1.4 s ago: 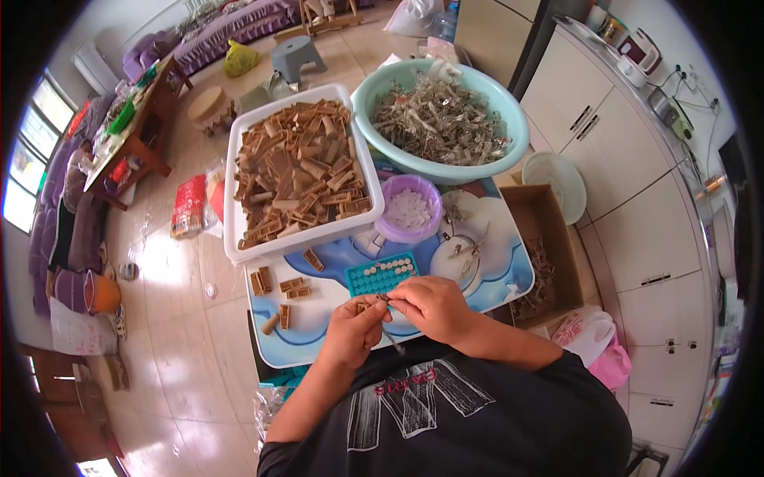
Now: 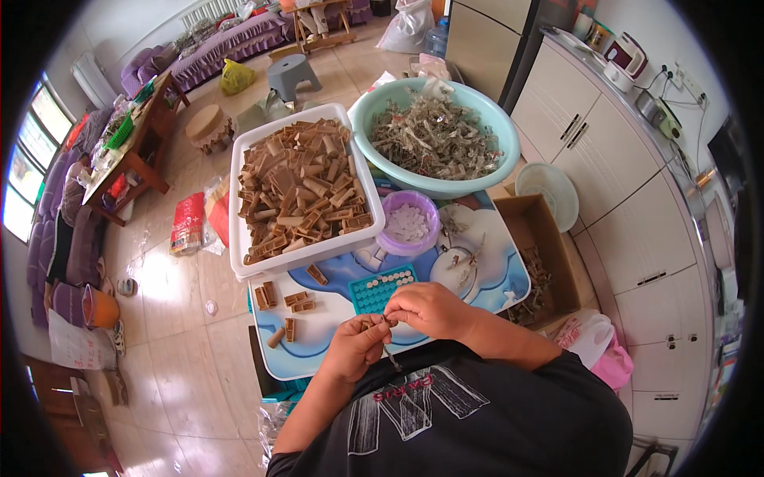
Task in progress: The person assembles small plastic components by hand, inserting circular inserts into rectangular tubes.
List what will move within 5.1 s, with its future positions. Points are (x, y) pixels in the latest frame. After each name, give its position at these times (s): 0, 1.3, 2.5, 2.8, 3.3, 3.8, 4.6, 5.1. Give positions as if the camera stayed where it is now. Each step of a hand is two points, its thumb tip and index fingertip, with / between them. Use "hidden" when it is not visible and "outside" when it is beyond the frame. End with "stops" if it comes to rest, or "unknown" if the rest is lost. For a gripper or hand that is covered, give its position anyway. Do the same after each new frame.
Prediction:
brown plastic casing half: (371, 323) (360, 306) (359, 309) (369, 319) (359, 296) (351, 312) (353, 308) (365, 327)
LED wire string with circuit board: (393, 360) (361, 345) (357, 345) (361, 348) hidden hidden (373, 345) (367, 362)
left hand: (383, 323)/(388, 323) (347, 297)/(367, 283) (348, 296)/(367, 288) (358, 303)/(373, 294) (352, 297)/(357, 286) (338, 305)/(347, 294) (341, 304)/(351, 296) (358, 314)/(370, 306)
right hand: (392, 318)/(395, 313) (366, 291)/(370, 287) (370, 310)/(375, 298) (373, 311)/(378, 304) (365, 321)/(374, 293) (372, 332)/(370, 319) (368, 330)/(362, 319) (369, 312)/(370, 305)

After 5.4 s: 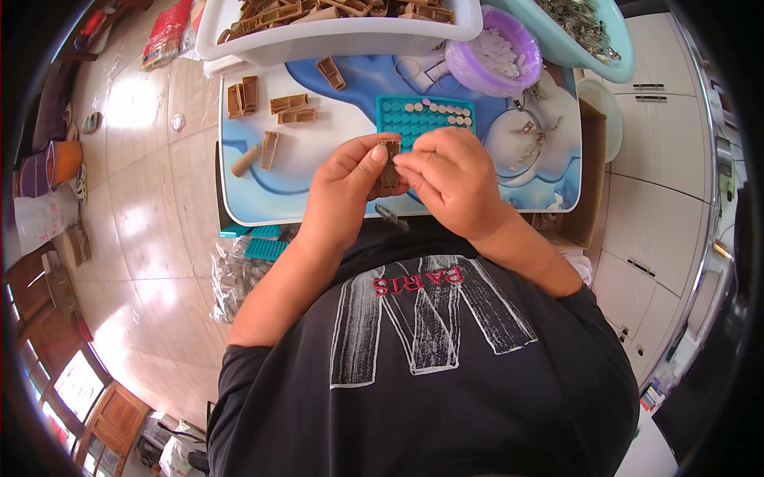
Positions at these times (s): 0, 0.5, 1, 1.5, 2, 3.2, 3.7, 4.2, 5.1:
brown plastic casing half: (388, 163) (380, 162) (378, 158) (377, 154) (379, 153) (380, 154) (379, 158) (369, 157) (361, 167)
LED wire string with circuit board: (390, 216) (381, 213) (386, 206) (387, 205) (388, 203) (388, 204) (388, 208) (382, 206) (374, 209)
silver button cell: hidden (425, 107) (388, 136) (378, 139) (379, 139) (382, 140) hidden hidden hidden
left hand: (381, 147)/(397, 140) (369, 145)/(385, 141) (366, 141)/(385, 137) (366, 139)/(383, 136) (367, 137)/(383, 136) (368, 139)/(384, 136) (370, 139)/(390, 139) (365, 140)/(380, 136) (354, 139)/(373, 144)
right hand: (411, 164)/(413, 158) (431, 118)/(431, 107) (398, 137)/(406, 132) (411, 131)/(407, 117) (420, 119)/(424, 112) (417, 117)/(422, 112) (386, 141)/(392, 136) (376, 144)/(380, 138) (260, 110)/(259, 82)

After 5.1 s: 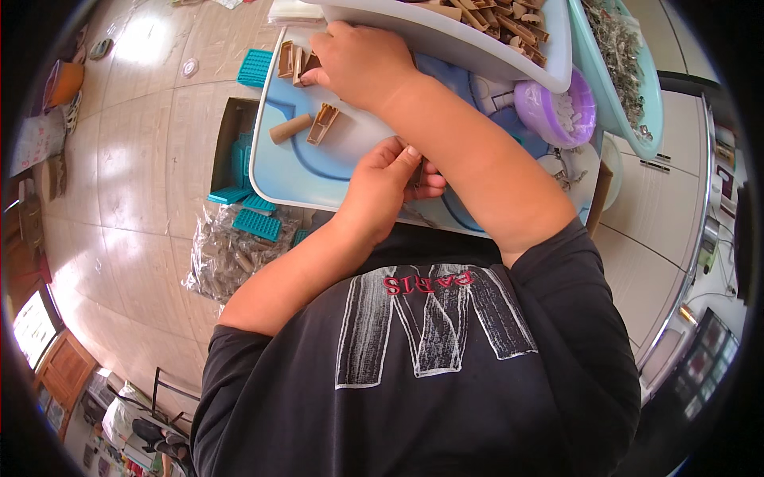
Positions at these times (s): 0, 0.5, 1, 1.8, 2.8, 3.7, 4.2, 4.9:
brown plastic casing half: (413, 171) (413, 160) (414, 169) (433, 159) (436, 173) (474, 174) (438, 176) (439, 179)
brown plastic casing cover: (310, 66) (328, 76) (316, 71) (450, 162) (448, 172) (478, 171) (441, 175) (442, 178)
left hand: (415, 140)/(430, 151) (409, 137)/(426, 141) (415, 136)/(429, 138) (432, 140)/(444, 145) (435, 142)/(457, 151) (470, 190)/(462, 170) (442, 155)/(454, 160) (445, 160)/(452, 162)
right hand: (316, 76)/(324, 46) (364, 66)/(375, 50) (326, 79)/(344, 63) (438, 185)/(451, 137) (446, 197)/(463, 127) (497, 169)/(484, 157) (530, 159)/(530, 151) (552, 91)/(552, 78)

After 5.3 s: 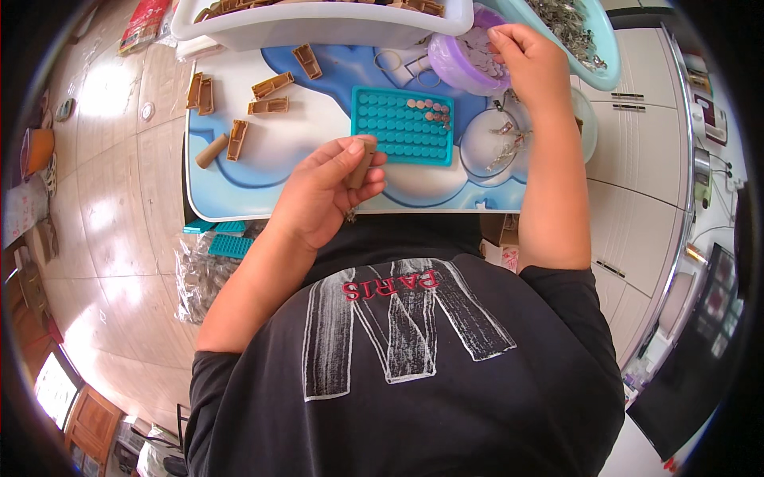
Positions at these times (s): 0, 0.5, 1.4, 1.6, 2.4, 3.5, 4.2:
brown plastic casing half: (358, 163) (361, 166) (362, 158) (358, 157) (363, 155) (364, 159) (376, 154)
brown plastic casing cover: (361, 162) (363, 165) (364, 157) (360, 155) (365, 153) (366, 158) (377, 154)
LED wire string with circuit board: (350, 216) (353, 216) (360, 212) (362, 210) (361, 202) (369, 211) (389, 199)
small white plastic tab: (492, 33) (504, 30) (420, 109) (405, 118) (374, 139) (371, 142) hidden
right hand: (492, 34)/(491, 35) (511, 30)/(506, 33) (424, 114)/(425, 111) (411, 120)/(408, 113) (389, 141)/(395, 135) (385, 147)/(389, 140) (384, 171)/(397, 158)

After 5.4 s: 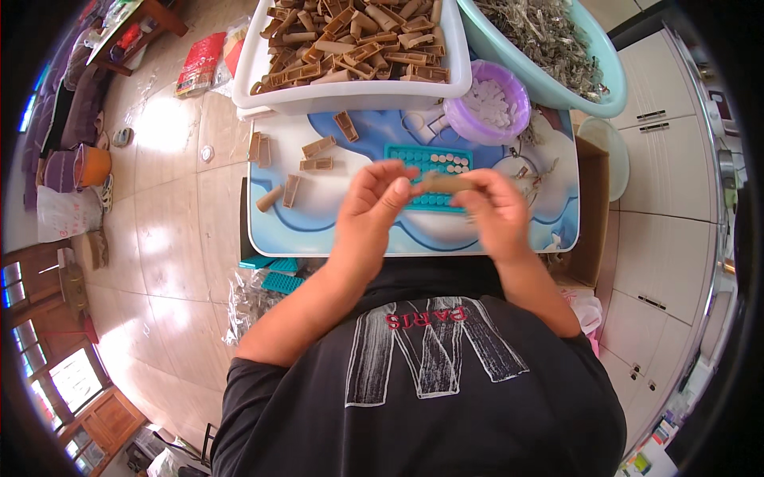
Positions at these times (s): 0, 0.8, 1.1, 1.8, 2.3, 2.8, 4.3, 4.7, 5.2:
brown plastic casing half: hidden (337, 54) (431, 95) (409, 202) (454, 189) (493, 178) stops
LED wire string with circuit board: (532, 181) (532, 181) (532, 181) (523, 203) (525, 215) (516, 211) (520, 221) stops
left hand: (396, 177)/(400, 168) (348, 51)/(338, 40) (398, 104)/(399, 89) (392, 184)/(406, 182) (472, 190)/(475, 193) (517, 181)/(510, 184) (512, 190)/(506, 184) (516, 190)/(509, 188) (518, 190)/(510, 190)
right hand: (467, 194)/(468, 183) (602, 223)/(604, 221) (576, 201)/(587, 183) (501, 190)/(514, 183) (533, 189)/(540, 192) (521, 200)/(530, 197) (529, 200)/(540, 191) (521, 197)/(534, 193) (524, 197)/(536, 187)

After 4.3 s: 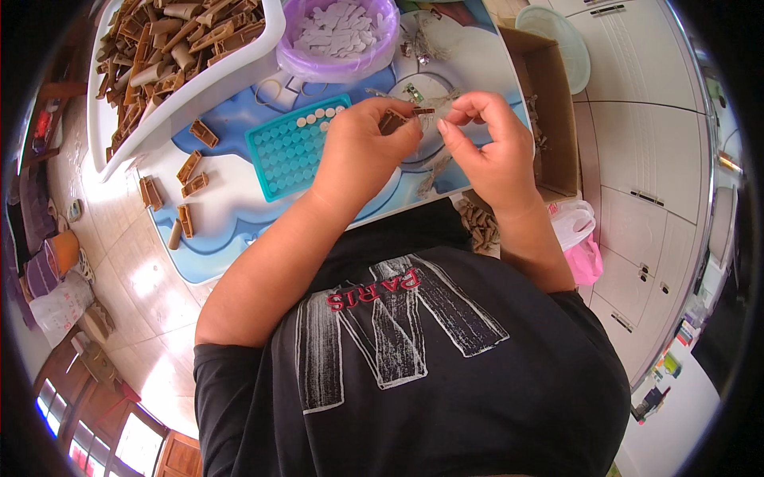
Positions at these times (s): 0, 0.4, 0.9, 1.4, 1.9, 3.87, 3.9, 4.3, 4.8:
brown plastic casing half: (390, 120) (390, 120) (392, 120) (386, 120) (383, 118) (250, 211) (255, 213) (268, 207) (273, 204)
LED wire string with circuit board: (433, 161) (431, 162) (435, 161) (436, 157) (443, 160) (344, 230) (350, 230) (346, 243) (351, 239)
left hand: (416, 122)/(410, 114) (420, 120)/(415, 118) (422, 120)/(417, 121) (419, 114)/(416, 119) (417, 117)/(407, 95) (224, 186)/(258, 164) (228, 188)/(261, 164) (238, 193)/(271, 157) (244, 188)/(277, 156)
right hand: (442, 128)/(454, 112) (433, 126)/(449, 116) (436, 125)/(452, 107) (438, 121)/(450, 102) (449, 121)/(461, 98) (287, 189)/(282, 181) (284, 191)/(279, 183) (275, 192)/(265, 186) (279, 188)/(275, 181)

